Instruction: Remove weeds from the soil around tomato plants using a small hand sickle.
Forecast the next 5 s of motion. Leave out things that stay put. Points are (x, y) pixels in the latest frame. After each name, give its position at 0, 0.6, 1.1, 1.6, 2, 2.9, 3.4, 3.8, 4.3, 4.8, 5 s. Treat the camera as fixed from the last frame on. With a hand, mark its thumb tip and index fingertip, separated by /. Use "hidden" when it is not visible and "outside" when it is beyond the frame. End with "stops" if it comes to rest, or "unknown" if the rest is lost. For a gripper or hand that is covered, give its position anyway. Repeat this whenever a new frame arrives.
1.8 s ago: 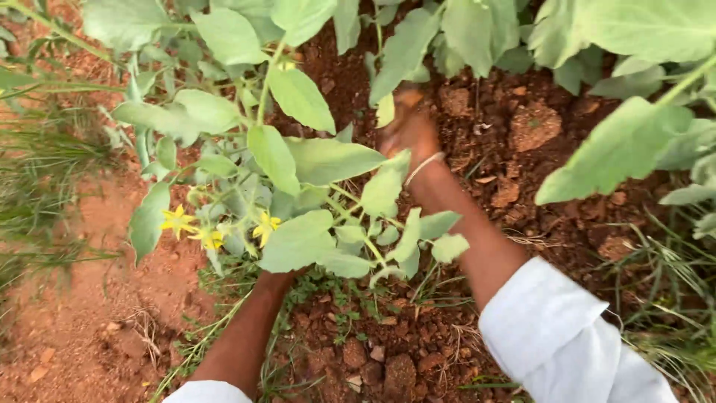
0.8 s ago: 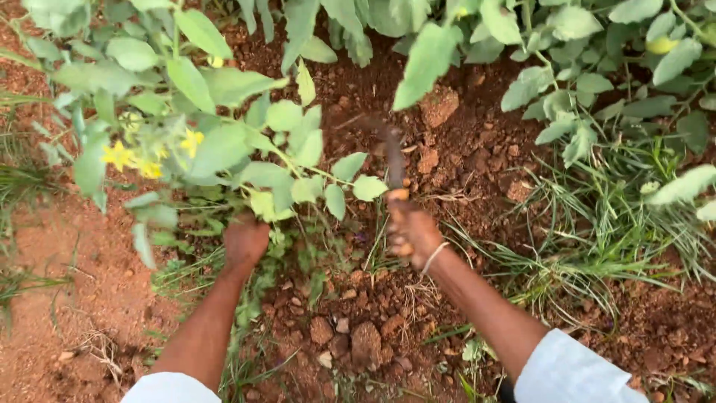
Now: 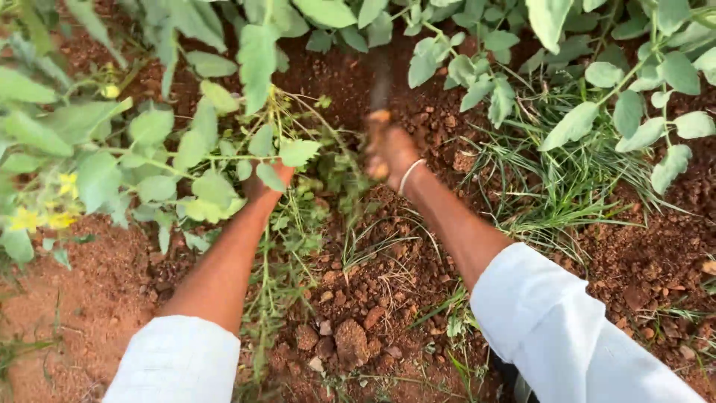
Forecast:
curved hand sickle with orange handle: (380, 98) (447, 199) (436, 206) (305, 211) (344, 178) (263, 198) (262, 213) (276, 208) (243, 181) (238, 188) (235, 185)
bunch of leafy weeds: (291, 201) (367, 90) (373, 122) (355, 140) (352, 115) (414, 139) stops
left hand: (292, 153)/(292, 139) (400, 91)/(374, 65) (346, 217)/(332, 167) (258, 300)/(246, 257) (245, 288)/(236, 249) (160, 282)/(156, 244) (86, 309)/(109, 263) (74, 314)/(85, 274) (93, 291)/(91, 246) (121, 216)/(109, 235) (113, 206)/(105, 217)
right hand: (390, 119)/(379, 123) (423, 233)/(417, 237) (417, 236)/(414, 241) (313, 224)/(315, 234) (307, 156)/(313, 177) (258, 198)/(282, 213) (265, 223)/(279, 226) (270, 215)/(281, 208) (265, 191)/(273, 189) (295, 214)/(306, 216) (278, 231)/(290, 234)

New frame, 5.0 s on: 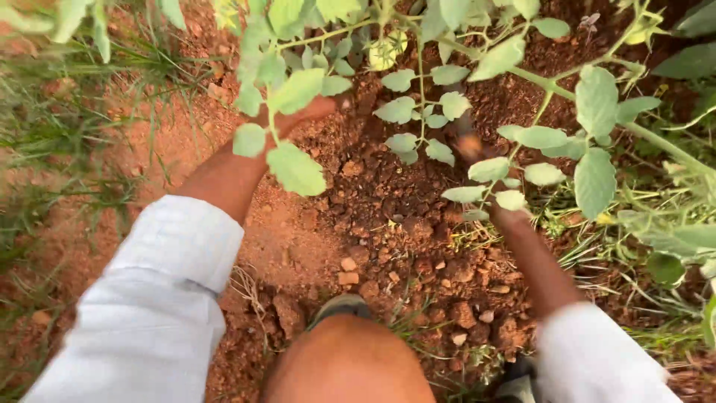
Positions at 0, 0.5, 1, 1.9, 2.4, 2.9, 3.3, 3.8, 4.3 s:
curved hand sickle with orange handle: (463, 130) (445, 191) (389, 161) (355, 166) (340, 148) (356, 143) (392, 169) (381, 121) hidden
left hand: (349, 91)/(325, 95) (322, 82)/(317, 72) (306, 123)/(290, 119) (251, 137)/(242, 117) (262, 142)/(236, 122) (272, 142)/(238, 116) (294, 139)/(247, 114) (290, 139)/(234, 103) (289, 141)/(229, 94)
right hand: (501, 210)/(496, 213) (445, 214)/(447, 226) (410, 197)/(411, 197) (365, 195)/(373, 193) (349, 179)/(360, 187) (359, 179)/(364, 176) (382, 190)/(387, 207) (382, 148)/(379, 159) (404, 141)/(406, 147)

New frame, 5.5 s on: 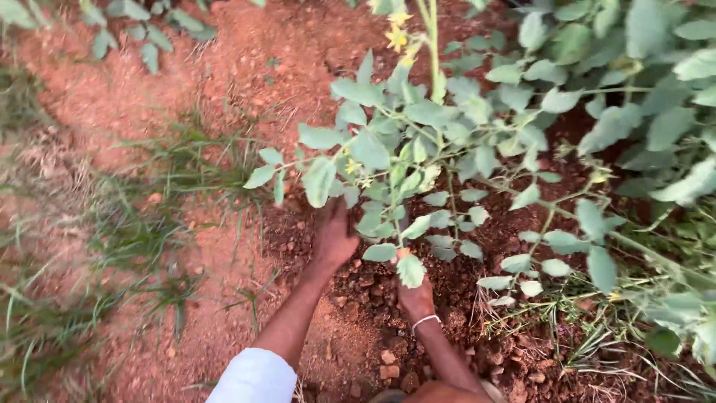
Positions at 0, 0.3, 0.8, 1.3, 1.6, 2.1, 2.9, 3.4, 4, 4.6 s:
curved hand sickle with orange handle: (403, 251) hidden hidden hidden hidden hidden (361, 141) (340, 197) (330, 215) (331, 226)
tuft of grass weeds: (229, 174) (229, 174) (229, 174) (229, 174) (229, 174) (229, 174) (229, 174) (239, 168) (264, 186) (260, 190)
left hand: (348, 225)/(338, 196) (333, 206)/(324, 187) (334, 163)/(320, 116) (307, 169)/(312, 138) (327, 161)/(332, 128) (312, 164)/(303, 129) (284, 196)/(261, 164) (265, 186)/(252, 171) (272, 192)/(269, 199) (277, 200)/(277, 210)
right hand: (392, 260)/(390, 259) (393, 222)/(391, 225) (398, 169)/(404, 160) (418, 203)/(417, 193) (450, 241)/(444, 228) (383, 208)/(374, 196) (336, 169)/(351, 171) (336, 229)/(341, 240) (334, 231)/(353, 255) (340, 247)/(352, 268)

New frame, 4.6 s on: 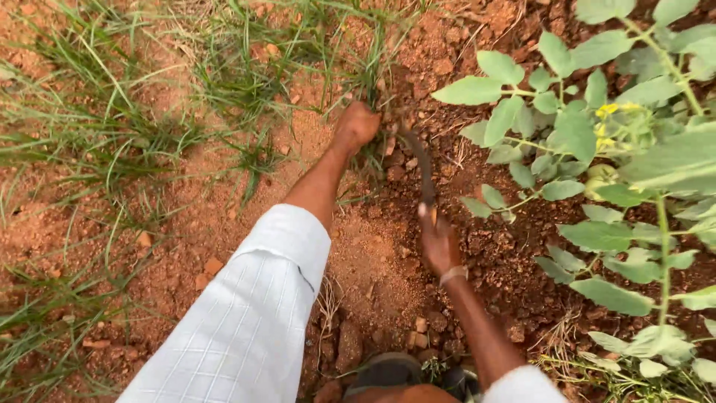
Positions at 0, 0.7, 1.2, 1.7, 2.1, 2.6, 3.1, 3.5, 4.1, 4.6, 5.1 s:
curved hand sickle with orange handle: (426, 181) (412, 174) (408, 129) (437, 134) (436, 104) (429, 115) (400, 128) (395, 150) (412, 178) (413, 202) (409, 219)
tuft of grass weeds: (367, 101) (362, 105) (360, 100) (322, 118) (340, 114) (340, 114) (332, 161) (319, 178) (319, 189) (319, 180) (263, 204)
left hand: (378, 121)/(372, 131) (364, 114)/(356, 119) (356, 95)/(359, 89) (318, 132)/(316, 125) (335, 112)/(342, 102) (333, 115)/(335, 110) (320, 157)/(321, 149) (311, 171)/(308, 163) (308, 193)/(316, 156) (316, 184)/(315, 152) (249, 206)/(258, 192)
right hand: (425, 209)/(424, 236) (410, 197)/(412, 224) (406, 157)/(406, 186) (425, 166)/(416, 188) (415, 145)/(406, 171) (417, 149)/(410, 177) (403, 166)/(396, 186) (400, 173)/(389, 196) (405, 204)/(397, 232) (422, 227)/(421, 241) (428, 245)/(424, 244)

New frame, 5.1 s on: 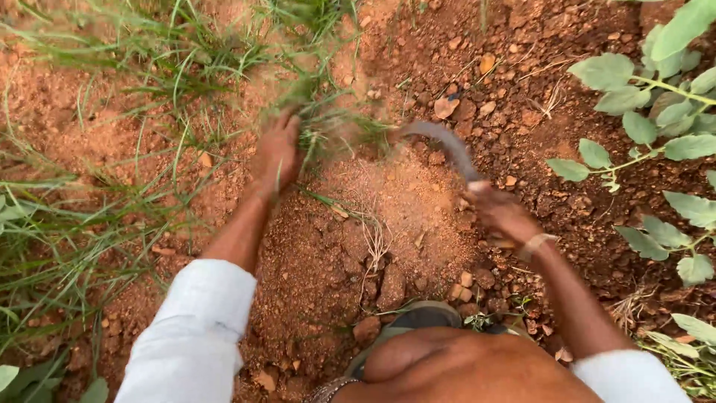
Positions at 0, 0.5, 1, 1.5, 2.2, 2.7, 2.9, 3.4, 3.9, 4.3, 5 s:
curved hand sickle with orange handle: (464, 163) (453, 160) (382, 113) (405, 132) (407, 108) (393, 100) (374, 83) (407, 85) (366, 46) (359, 54) (413, 53)
tuft of grass weeds: (311, 129) (272, 154) (282, 144) (292, 150) (288, 150) (287, 142) (284, 148) (289, 153) (281, 148) (283, 150) (293, 154)
left hand: (296, 131)/(305, 117) (259, 152)/(265, 131) (268, 133)/(268, 119) (277, 138)/(277, 123) (275, 131)/(267, 113) (270, 137)/(269, 116) (268, 150)/(270, 125) (274, 138)/(275, 123) (268, 136)/(271, 121) (267, 130)/(263, 113) (276, 147)/(280, 133)
right hand: (481, 192)/(475, 192) (456, 194)/(458, 197) (398, 148)/(400, 161) (419, 170)/(416, 177) (408, 143)/(405, 141) (396, 131)/(395, 148) (371, 118)/(370, 118) (380, 94)/(379, 109) (393, 74)/(393, 96) (375, 82)/(377, 105) (414, 66)/(412, 92)

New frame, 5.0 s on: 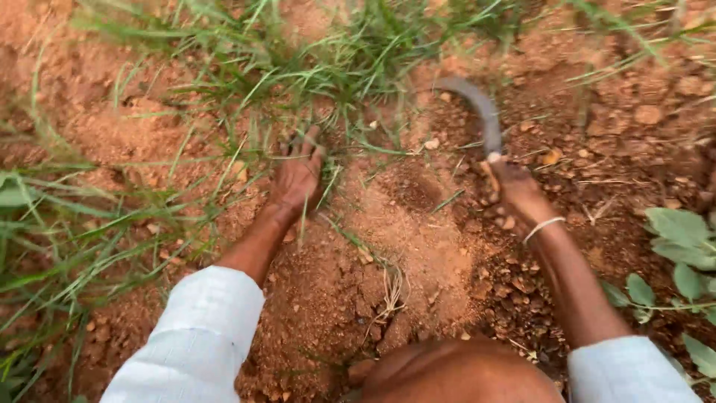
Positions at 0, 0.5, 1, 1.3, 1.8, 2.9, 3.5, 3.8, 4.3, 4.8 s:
curved hand sickle with orange handle: (490, 128) (495, 123) (439, 111) (468, 141) (418, 92) (450, 96) (431, 130) (412, 127) (420, 128) (393, 140)
left hand: (313, 164)/(319, 149) (329, 160)/(324, 138) (320, 167)/(325, 151) (312, 177)/(325, 157) (314, 168)/(323, 146) (317, 163)/(320, 150) (321, 162)/(323, 140) (317, 170)/(321, 147) stops
right hand: (488, 142)/(475, 162) (485, 140)/(474, 153) (451, 145)/(445, 159) (469, 159)/(462, 167) (435, 130)/(432, 149) (448, 135)/(440, 144) (438, 164)/(435, 170) (416, 154)/(417, 169) (420, 154)/(417, 170) (406, 168)/(407, 183)

